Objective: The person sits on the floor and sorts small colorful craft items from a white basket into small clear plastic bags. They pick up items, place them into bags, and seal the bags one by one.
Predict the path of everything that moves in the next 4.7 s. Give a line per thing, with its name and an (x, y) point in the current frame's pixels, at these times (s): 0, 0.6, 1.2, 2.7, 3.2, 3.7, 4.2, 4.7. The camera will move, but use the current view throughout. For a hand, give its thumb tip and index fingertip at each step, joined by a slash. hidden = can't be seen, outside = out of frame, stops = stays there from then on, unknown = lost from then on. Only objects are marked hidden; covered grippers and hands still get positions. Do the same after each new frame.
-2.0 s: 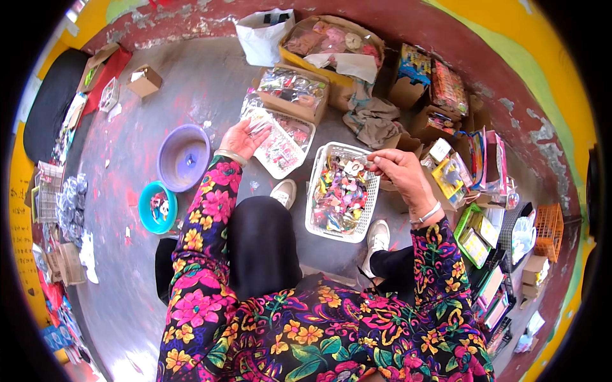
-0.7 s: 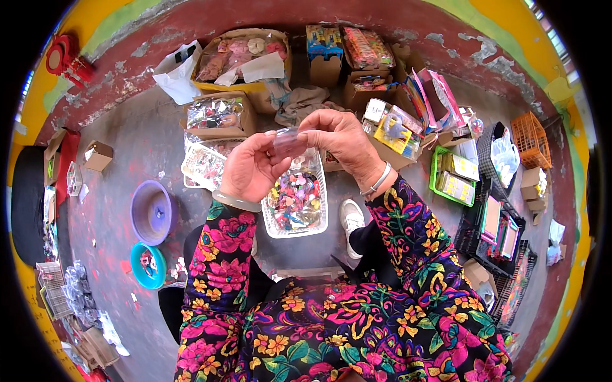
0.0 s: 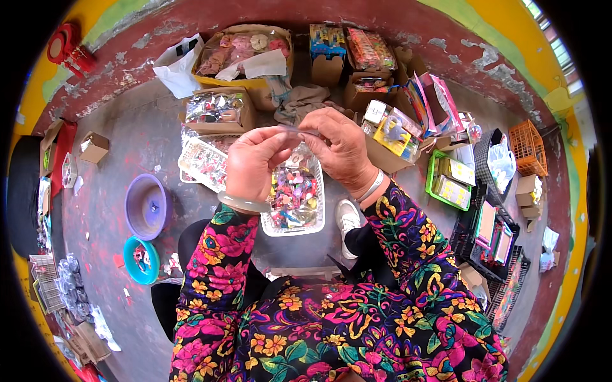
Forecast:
small clear zip bag: (295, 135) (298, 137) (311, 152) (287, 152) (291, 144) (293, 145) (289, 138) (292, 134)
left hand: (278, 134)/(286, 129) (284, 137)/(290, 137) (298, 149)/(301, 151) (289, 148)/(287, 137) (289, 146)/(292, 149) (292, 153)/(296, 155) (286, 148)/(289, 154) (286, 147)/(288, 151)
right hand: (306, 137)/(306, 128) (306, 128)/(303, 129) (319, 127)/(316, 122) (307, 158)/(304, 161) (303, 151)/(304, 149) (304, 155)/(305, 154) (296, 155)/(302, 154) (305, 142)/(308, 143)

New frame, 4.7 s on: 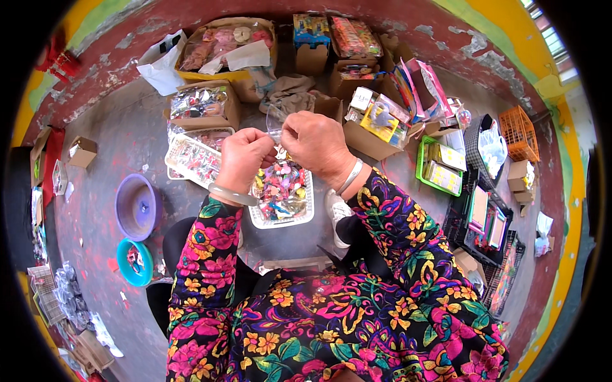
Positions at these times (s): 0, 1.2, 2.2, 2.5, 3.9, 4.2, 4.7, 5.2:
small clear zip bag: (275, 124) (267, 137) (272, 138) (268, 138) (226, 118) (217, 115) (231, 121) (230, 124)
left hand: (269, 137)/(272, 142) (263, 143)/(266, 133) (264, 144)/(260, 149) (267, 146)/(263, 147) (210, 118)/(220, 114) (200, 114)/(211, 110) (216, 121)/(221, 117) (217, 126)/(222, 124)
right hand: (288, 131)/(292, 133) (277, 150)/(278, 148) (274, 149)/(287, 150) (279, 146)/(284, 144) (308, 101)/(311, 118) (299, 122)/(309, 137) (289, 173)/(296, 174) (285, 167)/(287, 166)

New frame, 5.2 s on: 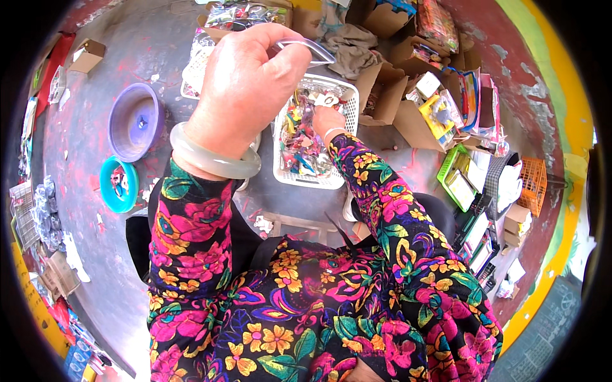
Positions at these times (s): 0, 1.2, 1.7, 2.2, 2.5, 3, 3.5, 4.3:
small clear zip bag: (312, 53) (340, 88) (351, 97) (357, 95) (362, 97) (360, 99) (363, 107) (373, 92)
small orange hair clip: hidden (398, 80) (360, 96) (356, 95) (357, 101) (358, 106) (361, 112) hidden
left hand: (295, 49)/(298, 49) (319, 77)/(322, 82) (336, 87)/(342, 93) (355, 98)/(360, 99) (355, 89)/(359, 92) (355, 81)/(365, 89) (359, 91)/(367, 98) (364, 82)/(374, 78)
right hand: (317, 116)/(319, 115) (408, 78)/(399, 73) (384, 94)/(379, 92) (380, 89)/(376, 85) (389, 86)/(386, 82) (384, 99)/(381, 87) (378, 115)/(382, 107) (392, 93)/(391, 88)

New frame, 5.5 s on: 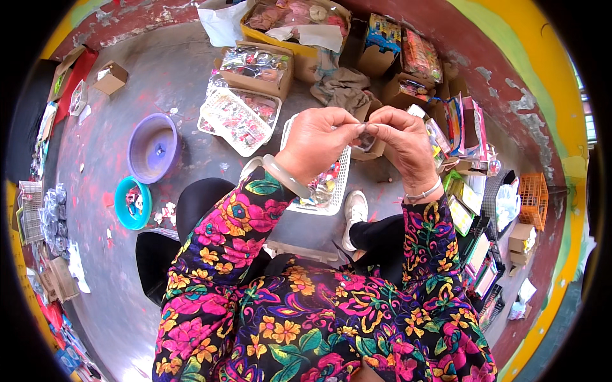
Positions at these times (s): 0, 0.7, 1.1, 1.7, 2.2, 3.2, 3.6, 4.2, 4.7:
small clear zip bag: (364, 138) (365, 129) (363, 130) (363, 133) (366, 116) (349, 148) (344, 149) (335, 147) (332, 152)
small orange hair clip: (361, 142) (359, 139) (361, 143) (360, 141) (364, 127) (349, 154) (344, 156) (336, 154) (331, 159)
houndstooth fabric bin with black lining: (156, 263) (156, 263) (156, 263) (156, 263) (156, 263) (175, 272) (169, 273) (109, 275) (112, 244)
left hand: (359, 129)/(361, 130) (353, 115)/(358, 119) (360, 122)/(361, 122) (358, 122)/(360, 124) (347, 105)/(345, 106) (208, 231)/(207, 237) (171, 267)/(169, 267) (138, 313)/(134, 313) (100, 299)/(93, 291)
right hand: (372, 128)/(372, 126) (376, 121)/(373, 123) (377, 127)/(376, 126) (373, 120)/(370, 119) (379, 107)/(375, 102) (349, 136)/(349, 138) (350, 137)/(347, 138) (333, 139)/(332, 143) (330, 145)/(330, 148)

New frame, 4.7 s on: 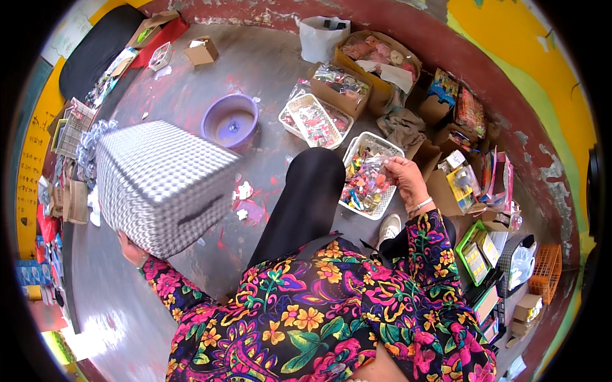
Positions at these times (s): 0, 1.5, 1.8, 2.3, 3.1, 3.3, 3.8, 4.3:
small clear zip bag: (384, 172) (376, 154) (314, 119) (281, 160) hidden hidden hidden hidden
small orange hair clip: (382, 178) (377, 162) (336, 161) (280, 162) hidden hidden hidden hidden
houndstooth fabric bin with black lining: (164, 186) (253, 162) (251, 164) (253, 147) stops
left hand: (126, 231)/(122, 221) (272, 207)/(274, 202) (267, 210)/(267, 207) (250, 176)/(252, 178) (346, 76)/(355, 79) (352, 77)/(362, 81) (373, 87)/(382, 93) (376, 92)/(384, 99)
right hand: (387, 162)/(386, 165) (380, 141)/(376, 142) (315, 111)/(312, 113) (405, 146)/(400, 147) (411, 152)/(407, 153) (392, 164)/(390, 164) (369, 193)/(369, 189) (373, 177)/(374, 176)

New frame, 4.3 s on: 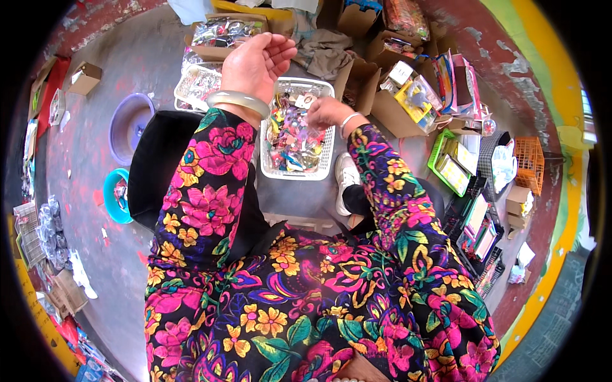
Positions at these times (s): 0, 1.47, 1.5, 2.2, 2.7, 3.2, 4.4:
small clear zip bag: (312, 124) (342, 105) (341, 106) (330, 80) (338, 84) (329, 76) (325, 79)
left hand: (268, 36)/(282, 39) (332, 93)/(333, 93) (332, 94)/(333, 93) (334, 69)/(330, 65) (334, 75)/(337, 78) (326, 82)/(328, 87) (324, 78)/(323, 87)
right hand: (311, 124)/(311, 121) (352, 100)/(344, 98) (352, 100)/(345, 99) (353, 86)/(348, 89) (344, 86)/(338, 92) (335, 85)/(337, 84) (339, 74)/(344, 81)

